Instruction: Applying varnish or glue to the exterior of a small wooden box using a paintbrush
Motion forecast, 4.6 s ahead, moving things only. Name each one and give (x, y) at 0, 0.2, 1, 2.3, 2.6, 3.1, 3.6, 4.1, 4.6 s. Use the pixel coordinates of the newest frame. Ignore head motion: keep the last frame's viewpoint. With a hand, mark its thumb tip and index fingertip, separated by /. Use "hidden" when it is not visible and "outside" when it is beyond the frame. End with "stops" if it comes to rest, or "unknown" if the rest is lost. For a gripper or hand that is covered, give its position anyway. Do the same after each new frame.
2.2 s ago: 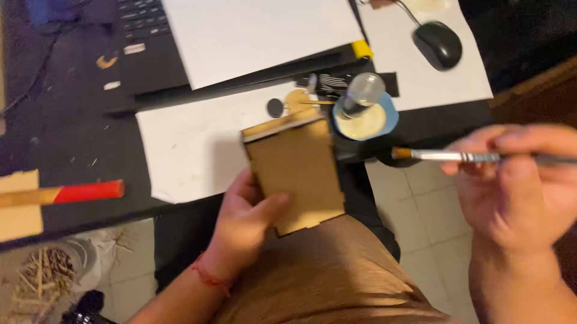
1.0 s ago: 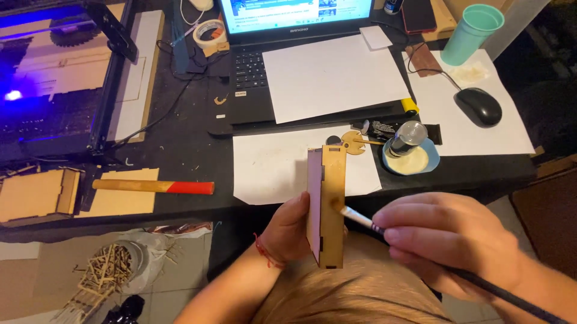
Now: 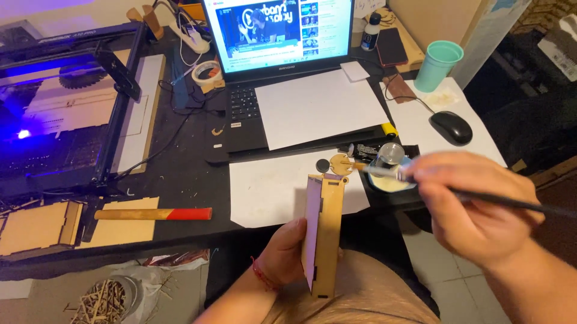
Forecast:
small wooden box: (325, 235) (324, 235) (330, 239) (331, 226) (331, 221) (333, 215) (328, 201) (300, 207) (353, 157)
black-handled paintbrush: (469, 194) (470, 205) (443, 261) (446, 258) (440, 215) (425, 259) (459, 249) (469, 170) (443, 164)
left hand: (304, 221)/(334, 226) (303, 219)/(335, 227) (309, 225)/(341, 231) (308, 216)/(340, 216) (309, 214)/(344, 208) (309, 206)/(343, 212) (305, 199)/(334, 195) (281, 210)/(308, 209) (337, 165)/(362, 169)
right hand: (425, 183)/(416, 175) (414, 192)/(406, 184) (393, 245)/(383, 234) (391, 246)/(377, 238) (386, 203)/(380, 194) (375, 267)/(373, 260) (454, 269)/(427, 241) (432, 167)/(431, 167) (416, 161)/(415, 160)

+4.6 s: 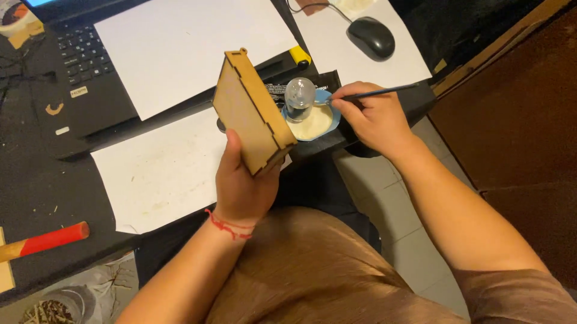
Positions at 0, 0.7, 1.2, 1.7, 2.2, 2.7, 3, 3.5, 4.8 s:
small wooden box: (252, 113) (261, 111) (250, 135) (257, 155) (263, 161) (264, 157) (265, 156) (267, 155) (259, 179)
black-handled paintbrush: (365, 95) (365, 97) (394, 105) (365, 237) (344, 309) (356, 260) (356, 292) (347, 292) (386, 237)
left hand: (232, 129)/(266, 126) (230, 125)/(265, 116) (235, 147)/(268, 138) (228, 155)/(271, 146) (227, 157)/(266, 156) (230, 156)/(266, 152) (231, 155)/(266, 153) (237, 160)/(268, 160) (222, 172)/(275, 159)
right hand: (335, 97)/(334, 96) (338, 110)/(338, 110) (387, 95)/(391, 105) (319, 222)/(311, 216) (294, 304)/(291, 293) (325, 254)/(322, 240) (327, 295)/(317, 278) (309, 290)/(311, 278) (339, 221)/(342, 216)

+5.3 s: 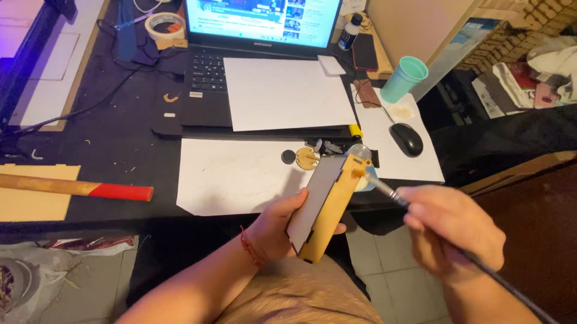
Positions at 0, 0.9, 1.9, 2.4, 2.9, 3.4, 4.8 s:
small wooden box: (328, 208) (328, 204) (332, 199) (333, 205) (330, 219) (329, 223) (324, 217)
black-handled paintbrush: (446, 240) (447, 238) (437, 261) (413, 285) (471, 249) (504, 212) (482, 244)
left hand: (305, 189)/(338, 196) (308, 187)/(332, 196) (309, 183)/(334, 188) (309, 187)/(336, 204) (313, 196)/(346, 207) (313, 199)/(344, 202) (308, 194)/(336, 195)
right hand: (409, 218)/(412, 209) (396, 216)/(399, 211) (400, 251)/(404, 244) (390, 292)/(385, 288) (411, 234)/(413, 222) (451, 199)/(453, 193) (440, 223)/(433, 208)

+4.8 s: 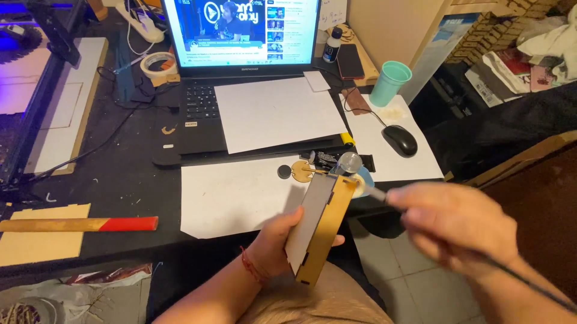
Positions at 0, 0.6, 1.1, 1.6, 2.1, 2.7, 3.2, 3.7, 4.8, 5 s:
small wooden box: (319, 228) (322, 225) (324, 233) (322, 233) (299, 170) (263, 179) (301, 167) (314, 165) (298, 183) (299, 183)
black-handled paintbrush: (455, 240) (433, 277) (444, 254) (463, 243) (468, 242) (445, 194) (395, 187) (389, 188) (413, 209) (392, 224)
left hand: (300, 208)/(330, 205) (303, 207)/(334, 205) (304, 212)/(337, 214) (303, 213)/(338, 219) (284, 194)/(299, 168) (251, 208)/(273, 193) (301, 179)/(308, 172) (311, 174)/(318, 175) (282, 200)/(302, 187) (283, 204)/(311, 192)
right hand: (416, 224)/(407, 210) (388, 263)/(370, 246) (413, 255)/(395, 232) (423, 229)/(428, 225) (460, 252)/(471, 243) (428, 185)/(424, 187) (373, 179)/(375, 177) (368, 188)/(369, 187) (396, 201)/(395, 198) (366, 211)/(374, 206)

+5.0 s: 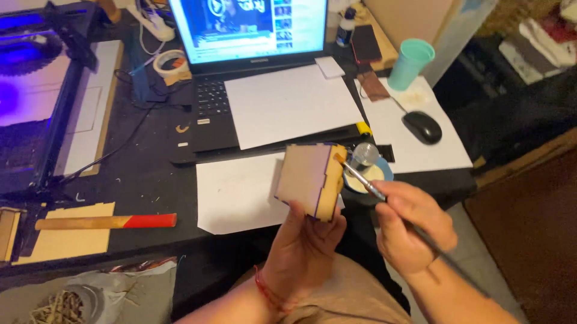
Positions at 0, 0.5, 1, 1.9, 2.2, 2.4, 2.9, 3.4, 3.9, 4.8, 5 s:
small wooden box: (311, 180) (306, 184) (307, 187) (299, 181) (300, 179) (300, 179) (299, 177) (303, 182) (303, 182) (298, 189) (299, 191)
black-handled paintbrush: (410, 223) (426, 237) (430, 256) (425, 255) (417, 272) (406, 278) (423, 254) (416, 280) (430, 251) (477, 201) (492, 170)
left hand: (295, 202)/(324, 188) (282, 206)/(314, 185) (280, 208)/(312, 194) (280, 202)/(308, 179) (280, 202)/(312, 183) (277, 203)/(307, 181) (277, 200)/(310, 184) (279, 202)/(316, 184) (279, 201)/(311, 178) (266, 209)/(303, 190) (268, 212)/(301, 194)
right hand: (382, 209)/(391, 204) (392, 225)/(399, 216) (375, 245)/(381, 234) (380, 236)/(383, 234) (374, 266)/(378, 258) (359, 262)/(371, 266) (378, 242)/(386, 231) (377, 277)/(379, 263) (357, 246)/(373, 238) (405, 192)/(403, 189) (415, 149)/(418, 161)

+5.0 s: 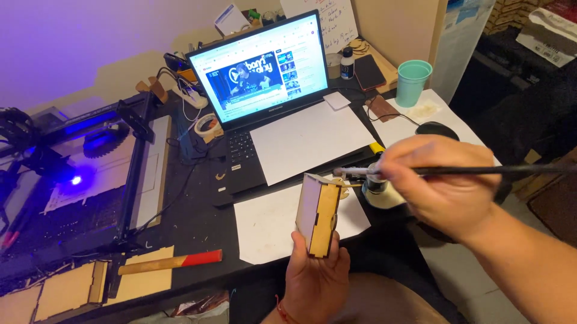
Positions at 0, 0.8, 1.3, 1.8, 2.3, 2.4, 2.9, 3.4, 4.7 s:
black-handled paintbrush: (446, 170) (453, 178) (430, 225) (424, 249) (433, 222) (431, 247) (440, 227) (432, 217) (425, 264)
right hand: (382, 164)/(389, 173) (393, 176)/(394, 185) (369, 210)/(381, 210) (360, 239)/(363, 228) (362, 215)/(366, 204) (360, 238)/(362, 230) (368, 226)/(370, 217) (382, 229)/(381, 224) (365, 261)/(371, 251)

